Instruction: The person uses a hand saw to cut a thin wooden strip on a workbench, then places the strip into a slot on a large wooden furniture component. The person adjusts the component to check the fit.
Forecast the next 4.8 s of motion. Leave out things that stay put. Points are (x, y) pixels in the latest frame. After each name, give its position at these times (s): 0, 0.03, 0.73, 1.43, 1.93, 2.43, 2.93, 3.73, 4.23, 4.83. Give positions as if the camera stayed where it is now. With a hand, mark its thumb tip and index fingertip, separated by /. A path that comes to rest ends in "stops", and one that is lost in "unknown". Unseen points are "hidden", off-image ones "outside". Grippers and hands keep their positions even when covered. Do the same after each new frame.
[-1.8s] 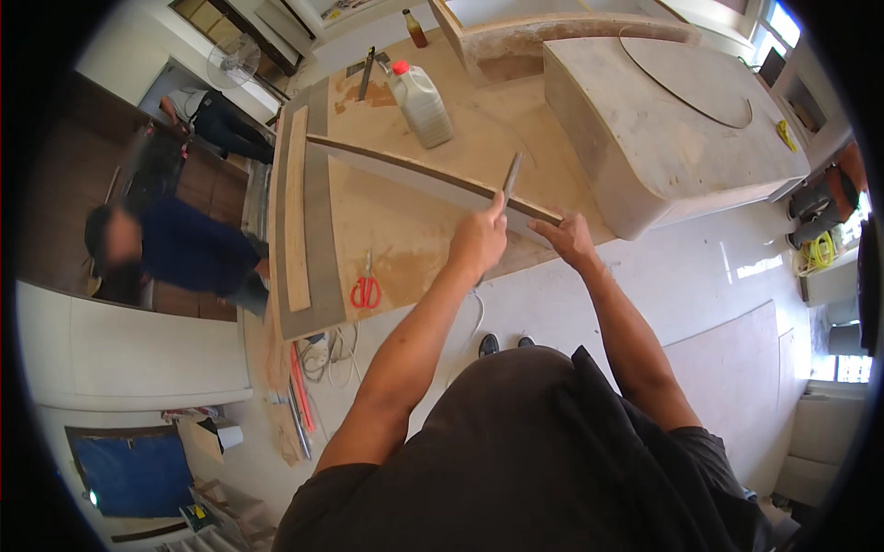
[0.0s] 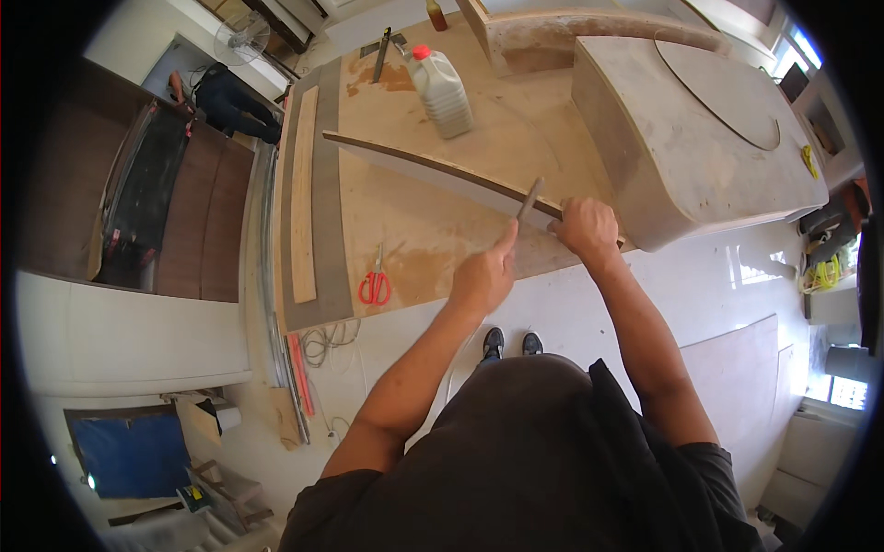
metal file with green handle: (517, 224) (513, 214) (483, 186) (455, 187) (429, 172) (395, 175) (389, 163) (386, 182) (397, 168) (440, 174)
left hand: (509, 252)/(511, 220) (506, 245)/(507, 213) (485, 207)/(483, 184) (458, 210)/(450, 187) (435, 186)/(428, 170) (401, 179)/(395, 163) (393, 168)/(387, 150) (373, 217)/(381, 176) (385, 189)/(398, 154) (415, 201)/(437, 161)
right hand: (555, 229)/(570, 222) (554, 229)/(569, 222) (556, 231)/(566, 225) (558, 235)/(566, 229) (562, 231)/(570, 225) (555, 229)/(568, 223) (474, 197)/(495, 184) stops

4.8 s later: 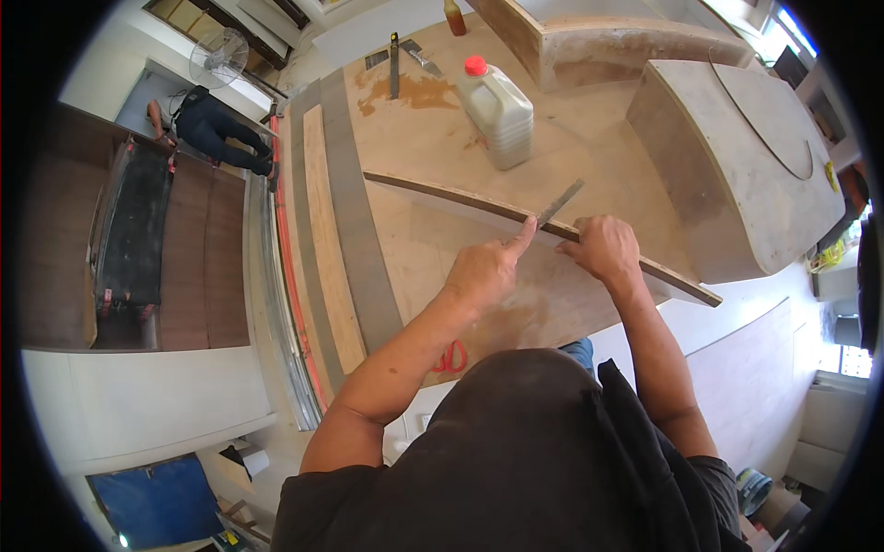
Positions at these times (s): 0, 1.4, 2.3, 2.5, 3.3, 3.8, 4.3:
curved wooden panel: (541, 229) (541, 231) (542, 228) (536, 228) (532, 223) (538, 217) (547, 205)
metal file with green handle: (530, 229) (405, 205) (434, 214) (383, 194) (366, 188) (433, 195) (386, 195)
left hand: (500, 261)/(528, 214) (401, 236)/(410, 191) (423, 242)/(437, 198) (375, 231)/(384, 189) (362, 214)/(364, 177) (424, 222)/(427, 183) (393, 225)/(383, 196)
right hand: (563, 249)/(583, 239) (562, 251)/(588, 245) (570, 250)/(595, 243) (567, 251)/(592, 243) (572, 250)/(594, 239) (575, 243)/(598, 231) (467, 202)/(487, 183)

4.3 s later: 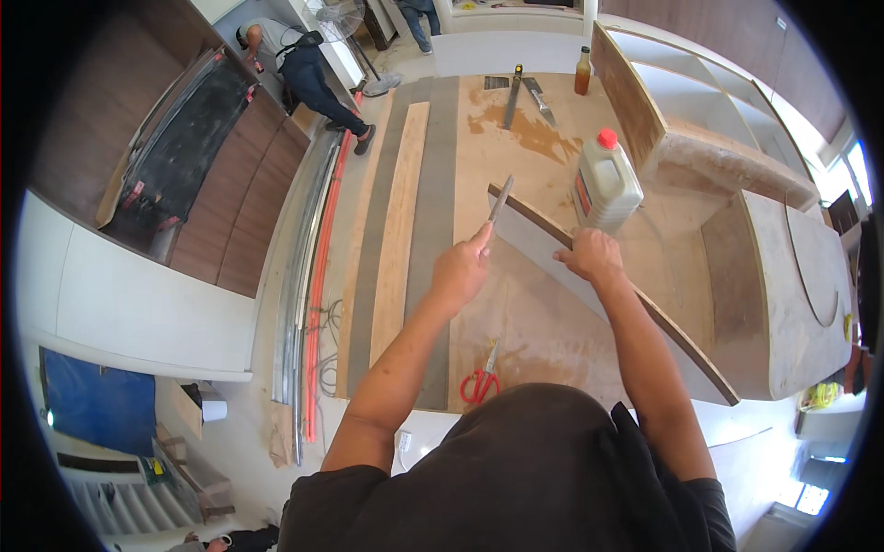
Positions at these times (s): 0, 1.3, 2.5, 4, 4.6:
curved wooden panel: (624, 287) (618, 295) (614, 299) stops
metal file with green handle: (490, 222) (474, 197) (461, 203) (464, 212) (470, 208)
left hand: (487, 253)/(487, 222) (476, 220)/(470, 194) (466, 220)/(456, 199) (469, 208)/(465, 225) (475, 204)/(471, 222)
right hand: (558, 259)/(578, 247) (551, 262)/(569, 255) (551, 264)/(565, 258) stops

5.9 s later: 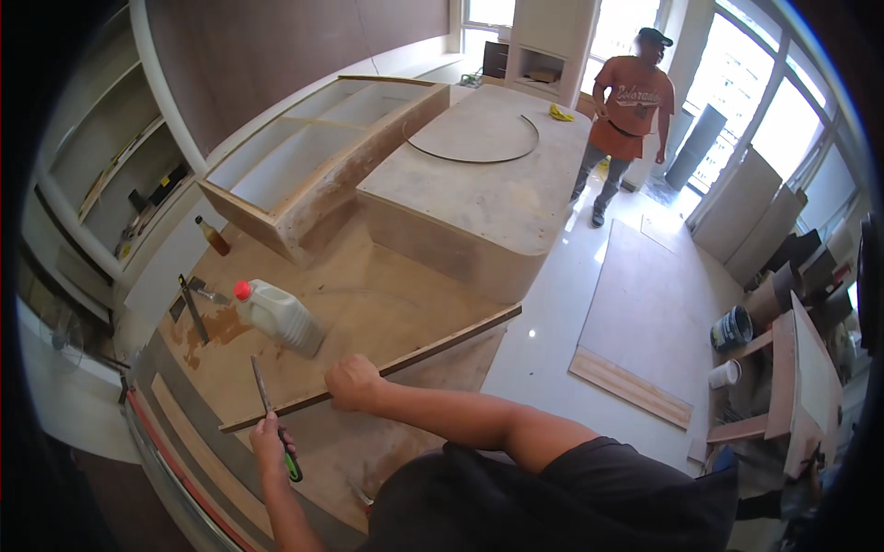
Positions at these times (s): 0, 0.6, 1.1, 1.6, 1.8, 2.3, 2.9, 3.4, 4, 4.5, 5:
curved wooden panel: (384, 373) (361, 385) (357, 393) (354, 391) (354, 395) (351, 395) (353, 396) (358, 392) (353, 395) (353, 393) (354, 387)
metal file with green handle: (272, 418) (316, 403) (321, 415) (333, 407) (252, 444) (229, 447) (261, 443) (239, 448) (253, 445) (283, 426) (313, 407)
left hand: (267, 413)/(279, 428) (313, 403)/(320, 423) (323, 412)/(332, 429) (333, 403)/(341, 420) (251, 438)/(262, 450) (227, 439)/(239, 453) (254, 432)/(267, 445) (237, 442)/(249, 455) (258, 432)/(273, 444) (286, 416)/(302, 435) (309, 399)/(323, 417)
right hand: (338, 398)/(341, 393) (339, 408)/(353, 390) (342, 413)/(356, 394) (343, 408)/(358, 391) (343, 412)/(357, 395) (343, 412)/(359, 392) (344, 411)/(358, 391) (345, 413)/(360, 391) (345, 411)/(359, 394) (343, 411)/(358, 393) (363, 400)/(376, 377)

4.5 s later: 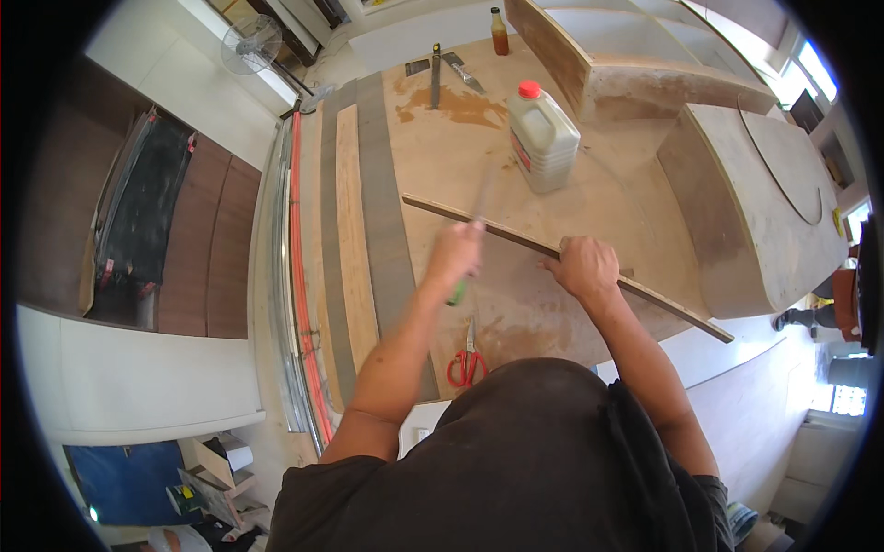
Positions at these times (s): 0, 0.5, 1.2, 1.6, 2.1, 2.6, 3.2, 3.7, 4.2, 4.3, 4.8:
curved wooden panel: (566, 258) (569, 255) (594, 257) (602, 274) (604, 274) (602, 270) (562, 278) (552, 289) (546, 283) (544, 283) (540, 288)
metal file with green handle: (474, 229) (521, 238) (609, 270) (451, 231) (452, 234) (456, 262) (519, 338) (340, 306) (392, 274) (402, 293) (481, 342)
left hand: (486, 224)/(483, 250) (525, 228)/(520, 253) (604, 261)/(591, 281) (462, 217)/(466, 239) (457, 221)/(460, 243) (458, 253)/(464, 276) (525, 333)/(519, 355) (350, 278)/(351, 290) (397, 265)/(398, 280) (416, 280)/(415, 294) (490, 340)/(481, 356)
right hand: (544, 264)/(569, 261) (567, 271)/(593, 263) (637, 299)/(661, 293) (625, 308)/(648, 305) (622, 308)/(642, 302) (628, 304)/(648, 298) (628, 342)/(636, 334) (630, 347)/(634, 337) (633, 353)/(638, 339) stops

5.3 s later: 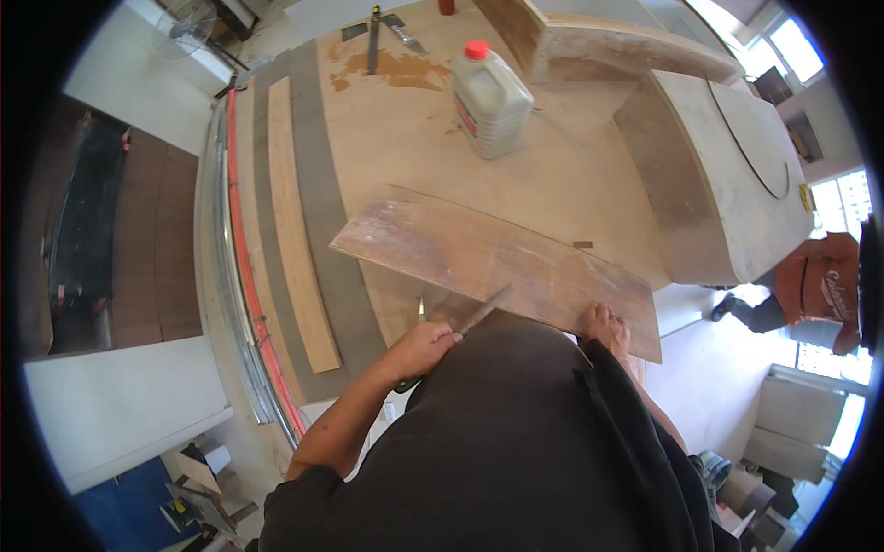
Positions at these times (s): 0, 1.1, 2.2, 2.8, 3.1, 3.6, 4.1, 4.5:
curved wooden panel: (500, 265) (493, 284) (493, 284) (493, 284) (493, 284) (490, 275) (491, 279) (482, 279)
metal file with green handle: (453, 338) (399, 318) (425, 378) (419, 389) (416, 370) (408, 340) (386, 331) (409, 336)
left hand: (459, 335)/(446, 344) (412, 315)/(412, 325) (437, 373)/(436, 383) (430, 383)/(431, 394) (424, 367)/(420, 377) (413, 341)/(410, 348) (391, 330)/(387, 335) (419, 351)/(398, 324)
right hand: (590, 323)/(594, 312) (560, 325)/(566, 307) (522, 224)/(524, 217) (531, 198)/(532, 207) (538, 263)/(544, 235) (586, 342)/(591, 315) (570, 343)/(570, 311) (570, 327)/(558, 294)

